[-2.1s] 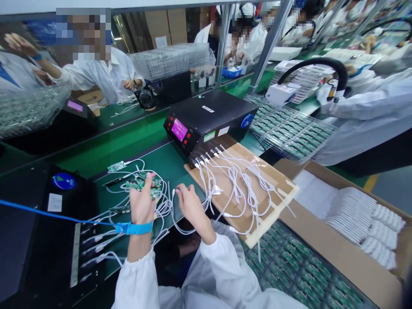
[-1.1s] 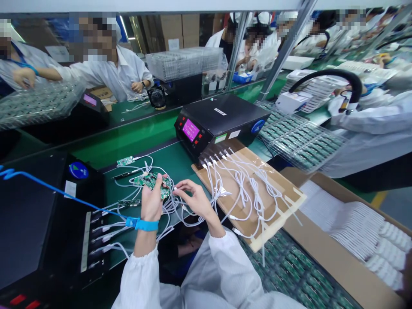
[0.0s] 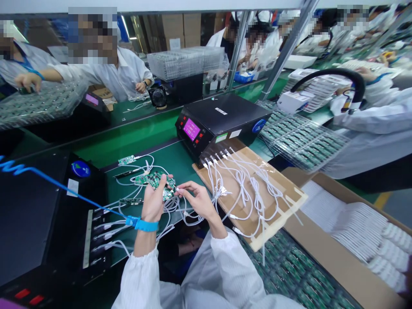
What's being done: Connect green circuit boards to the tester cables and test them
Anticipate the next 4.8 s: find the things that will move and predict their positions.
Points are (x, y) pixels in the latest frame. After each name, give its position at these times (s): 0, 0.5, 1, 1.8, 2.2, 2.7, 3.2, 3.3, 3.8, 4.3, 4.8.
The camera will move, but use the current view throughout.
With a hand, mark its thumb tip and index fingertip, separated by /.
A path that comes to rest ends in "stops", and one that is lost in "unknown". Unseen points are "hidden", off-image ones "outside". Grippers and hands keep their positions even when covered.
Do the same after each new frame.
bunch of green circuit boards: (161, 185) (163, 183) (163, 182) (158, 185) (159, 186) (163, 185) (165, 186) (165, 186) (165, 182) (168, 177) (164, 167)
green circuit board: hidden hidden (174, 189) (168, 184) (171, 186) (173, 186) (176, 188) (177, 188) (178, 186) (176, 180) (169, 170)
white tester cable: (189, 221) (191, 221) (194, 210) (191, 211) (193, 213) (193, 214) (194, 216) (194, 216) (195, 215) (198, 209) (195, 211)
left hand: (169, 173)/(170, 176) (174, 174)/(172, 176) (176, 172)/(168, 172) (162, 169)/(165, 174) (169, 172)/(171, 179) (173, 174)/(174, 181) (179, 176)/(176, 181) (178, 176)/(176, 182) (179, 175)/(176, 183) (183, 166)/(177, 174) (177, 161)/(170, 164)
right hand: (178, 189)/(177, 188) (179, 187)/(179, 188) (178, 199)/(178, 201) (191, 180)/(186, 174) (184, 177)/(179, 171) (180, 176)/(179, 177) (181, 175)/(179, 177) (181, 176)/(179, 178) (182, 176)/(179, 178) (214, 165)/(209, 163) (219, 170)/(214, 172)

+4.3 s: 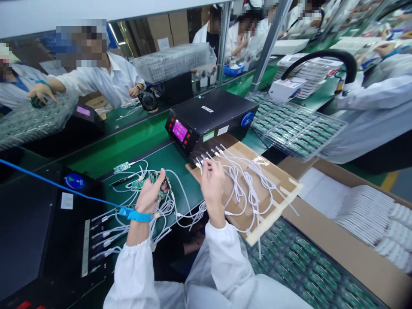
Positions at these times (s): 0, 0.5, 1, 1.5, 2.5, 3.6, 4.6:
bunch of green circuit boards: (156, 182) (155, 172) (162, 189) (171, 202) (172, 200) (165, 197) (166, 192)
green circuit board: (166, 184) (160, 173) (167, 177) stops
green circuit board: hidden hidden hidden hidden hidden (169, 199) (176, 188)
white tester cable: (200, 214) (200, 214) (200, 214) (200, 214) (200, 214) (204, 205) (206, 196)
left hand: (169, 169)/(166, 178) (168, 164)/(161, 167) (176, 187)/(170, 183) (186, 203)/(181, 198) (185, 198)/(182, 195) (163, 183)/(169, 181) (170, 178)/(168, 177)
right hand: (202, 164)/(198, 163) (210, 168)/(206, 171) (209, 167)/(205, 170) (210, 167)/(206, 170) (208, 165)/(203, 169) (196, 217)/(190, 215) (192, 205)/(187, 203)

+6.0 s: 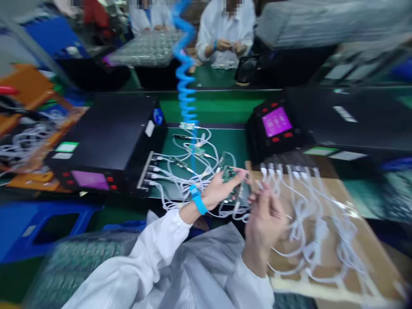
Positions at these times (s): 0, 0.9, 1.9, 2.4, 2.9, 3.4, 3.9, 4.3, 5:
bunch of green circuit boards: (230, 179) (235, 179) (230, 176) (223, 178) (242, 202) (241, 204) (248, 203) (250, 202) (251, 206)
green circuit board: (240, 189) (241, 187) (241, 176) (237, 174) stops
white tester cable: (274, 193) (269, 190) (268, 187) (264, 189) (271, 201) stops
white tester cable: (298, 215) (298, 215) (298, 215) (298, 215) (295, 223) (293, 222) (301, 219) (301, 218) (303, 216)
left hand: (248, 170)/(246, 174) (258, 176)/(250, 179) (253, 173)/(241, 171) (240, 171)/(233, 169) (255, 201)/(253, 194) (259, 203)/(251, 199) (273, 210)/(256, 193) (273, 206)/(257, 193) (277, 215)/(266, 207)
right hand: (263, 189)/(260, 185) (257, 185)/(252, 182) (256, 173)/(249, 169) (258, 197)/(255, 184) (277, 249)/(269, 244) (267, 241)/(259, 235) (289, 238)/(282, 234) (290, 237)/(284, 232) (290, 236)/(286, 233)

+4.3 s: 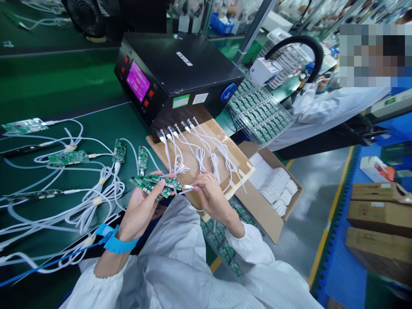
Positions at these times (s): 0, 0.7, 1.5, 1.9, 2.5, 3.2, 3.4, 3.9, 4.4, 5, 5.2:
bunch of green circuit boards: (153, 185) (154, 188) (157, 198) (160, 207) (167, 197) (169, 195) (170, 195) (170, 192) (163, 191) (159, 209) (153, 212)
green circuit board: (168, 183) (167, 183) (169, 192) (170, 201) (180, 194) (182, 194) (183, 195) (183, 194) (181, 191) (175, 195) (176, 196)
left hand: (166, 177)/(161, 168) (173, 182)/(171, 177) (174, 192)/(163, 182) (175, 204)/(165, 189) (174, 188)/(179, 179) (183, 192)/(182, 187) (185, 194)/(183, 189) (186, 193)/(182, 191) (181, 189)/(176, 187) (169, 201)/(171, 203) (165, 204)/(168, 203)
right hand: (195, 187)/(190, 188) (196, 186)/(191, 187) (200, 183)/(194, 183) (188, 188)/(188, 193) (185, 183)/(181, 181) (187, 188)/(183, 188) (187, 190)/(182, 190) (187, 191)/(182, 192) (186, 187)/(182, 188) (225, 215)/(201, 210) (224, 217)/(205, 211)

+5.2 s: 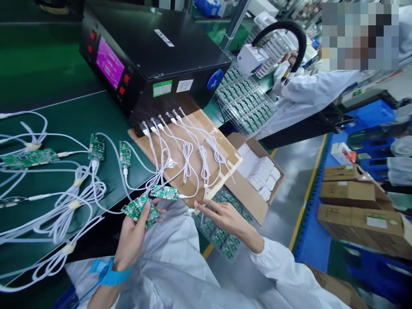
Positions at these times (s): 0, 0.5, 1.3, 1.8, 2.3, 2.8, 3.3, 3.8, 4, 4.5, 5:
bunch of green circuit boards: (140, 210) (138, 212) (174, 192) (170, 193) (169, 193) (178, 195) (182, 194) (184, 191) (187, 189) (171, 194) (169, 199)
green circuit board: hidden hidden (185, 186) (183, 187) (183, 188) (196, 192) (199, 195) (199, 193) (199, 194) (195, 196) (188, 200)
white tester cable: (204, 166) (204, 169) (212, 170) (212, 169) (212, 166) (216, 162) (217, 161) (226, 167) (224, 167) (229, 167) (219, 152)
left hand: (152, 201)/(156, 200) (154, 200)/(140, 187) (189, 188)/(170, 168) (186, 190)/(168, 171) (188, 191)/(171, 173) (188, 185)/(188, 181) (194, 188)/(192, 186) (195, 189)/(189, 185) (199, 188)/(190, 184) (187, 191)/(180, 186) (185, 201)/(179, 193)
right hand: (214, 208)/(195, 204) (201, 209)/(195, 203) (206, 202)/(201, 201) (205, 200)/(201, 199) (198, 200)/(197, 195) (203, 186)/(200, 181) (204, 187)/(200, 186) (200, 190)/(196, 189) (194, 189)/(192, 186) (220, 190)/(215, 181) (222, 183)/(216, 181)

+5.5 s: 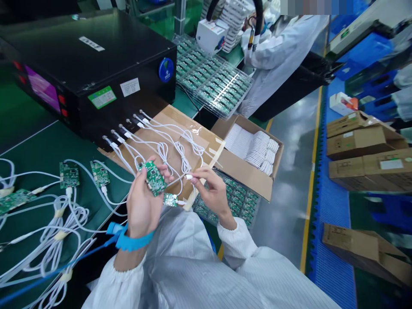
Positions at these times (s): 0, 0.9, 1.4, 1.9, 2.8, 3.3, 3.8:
bunch of green circuit boards: (154, 178) (158, 165) (165, 165) (167, 169) (184, 161) (186, 165) (190, 168)
white tester cable: (194, 146) (193, 148) (192, 144) (196, 150) (187, 139) stops
left hand: (147, 165)/(155, 161) (151, 161)/(147, 148) (163, 165)/(155, 154) (179, 163)/(172, 157) (181, 155)/(183, 152) (186, 157)/(185, 154) (190, 159)/(190, 159)
right hand: (192, 178)/(188, 176) (184, 177)/(180, 173) (194, 171)/(194, 167) (217, 150)/(219, 153) (188, 151)/(185, 151) (190, 154)/(188, 154) (191, 156)/(189, 158)

